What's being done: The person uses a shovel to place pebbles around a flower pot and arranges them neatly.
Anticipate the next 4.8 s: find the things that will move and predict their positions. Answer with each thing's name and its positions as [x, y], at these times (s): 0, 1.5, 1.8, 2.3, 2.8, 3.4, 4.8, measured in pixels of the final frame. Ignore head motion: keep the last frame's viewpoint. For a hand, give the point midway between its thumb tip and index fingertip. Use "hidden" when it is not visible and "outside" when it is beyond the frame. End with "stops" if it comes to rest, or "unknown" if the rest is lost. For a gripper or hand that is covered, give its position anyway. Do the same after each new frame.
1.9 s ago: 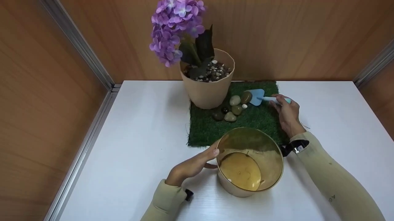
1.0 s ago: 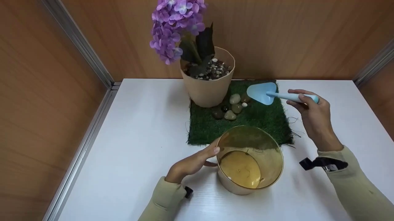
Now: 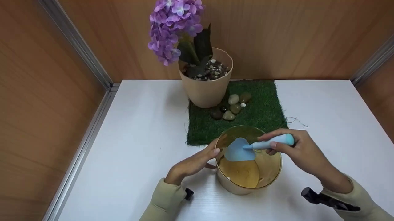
light blue toy shovel: [252, 146] [243, 167] [243, 167] [245, 168] [248, 172] [253, 163] [269, 117]
small black pebble: hidden hidden hidden hidden hidden [238, 186] [242, 126]
right hand: [263, 140] [239, 166] [240, 165] [242, 166] [244, 168] [258, 149] [290, 105]

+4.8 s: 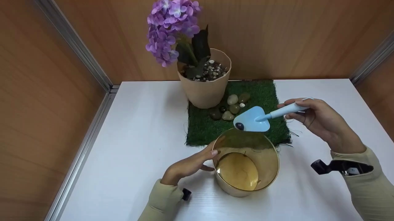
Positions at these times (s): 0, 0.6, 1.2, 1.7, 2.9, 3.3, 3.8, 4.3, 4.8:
light blue toy shovel: [267, 117] [268, 108] [260, 112] [267, 105] [250, 141] [242, 150] [237, 158] [234, 161] [236, 165]
small black pebble: [239, 126] [242, 111] [236, 123] stops
right hand: [287, 105] [282, 101] [271, 107] [283, 102] [261, 131] [246, 147] [236, 156] [231, 160] [234, 163]

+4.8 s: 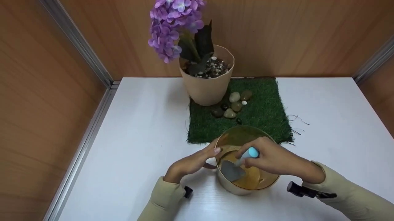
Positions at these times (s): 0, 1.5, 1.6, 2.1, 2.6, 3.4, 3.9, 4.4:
light blue toy shovel: [239, 163] [247, 162] [248, 162] [254, 158] [258, 156] [265, 140] [269, 127] [273, 119]
small beige pebble: hidden hidden hidden [231, 180] [233, 177] [238, 155] [242, 138] [245, 128]
right hand: [236, 161] [248, 151] [250, 150] [261, 142] [268, 139] [280, 124] [287, 113] [293, 106]

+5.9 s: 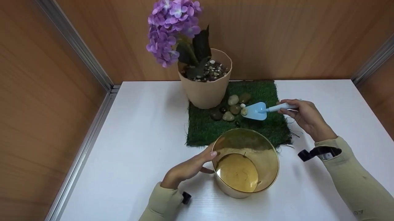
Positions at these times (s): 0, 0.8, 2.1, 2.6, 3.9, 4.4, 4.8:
light blue toy shovel: [268, 109] [265, 110] [278, 120] [256, 143] [239, 164] [239, 170] [241, 170]
right hand: [282, 100] [273, 105] [303, 108] [269, 132] [236, 161] [236, 168] [238, 165]

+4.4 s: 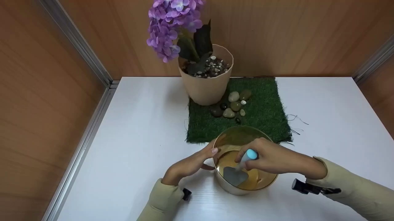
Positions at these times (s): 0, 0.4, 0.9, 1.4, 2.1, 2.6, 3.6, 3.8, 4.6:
light blue toy shovel: [240, 167] [242, 167] [246, 163] [252, 159] [256, 150] [263, 133] [270, 105] [263, 107] [250, 117]
small white pebble: hidden hidden hidden [230, 182] [230, 170] [235, 150] [241, 111] [238, 112] [227, 122]
right hand: [236, 165] [239, 161] [247, 151] [257, 141] [267, 131] [279, 116] [287, 92] [281, 94] [260, 105]

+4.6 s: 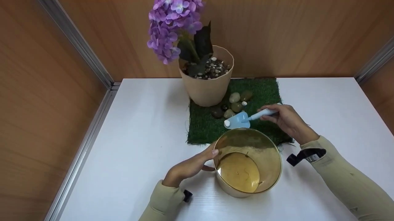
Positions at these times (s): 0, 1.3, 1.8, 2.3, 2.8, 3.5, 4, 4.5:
light blue toy shovel: [251, 118] [250, 120] [258, 121] [275, 120] [296, 119] [307, 119] [311, 118] [314, 118]
translucent amber container: [247, 162] [247, 162] [247, 162] [247, 162] [240, 164] [219, 163] [207, 164] [190, 163]
left hand: [217, 142] [218, 142] [218, 142] [218, 142] [214, 142] [196, 142] [186, 141] [170, 142]
right hand: [261, 106] [259, 108] [268, 110] [289, 111] [313, 113] [322, 116] [325, 119] [321, 120]

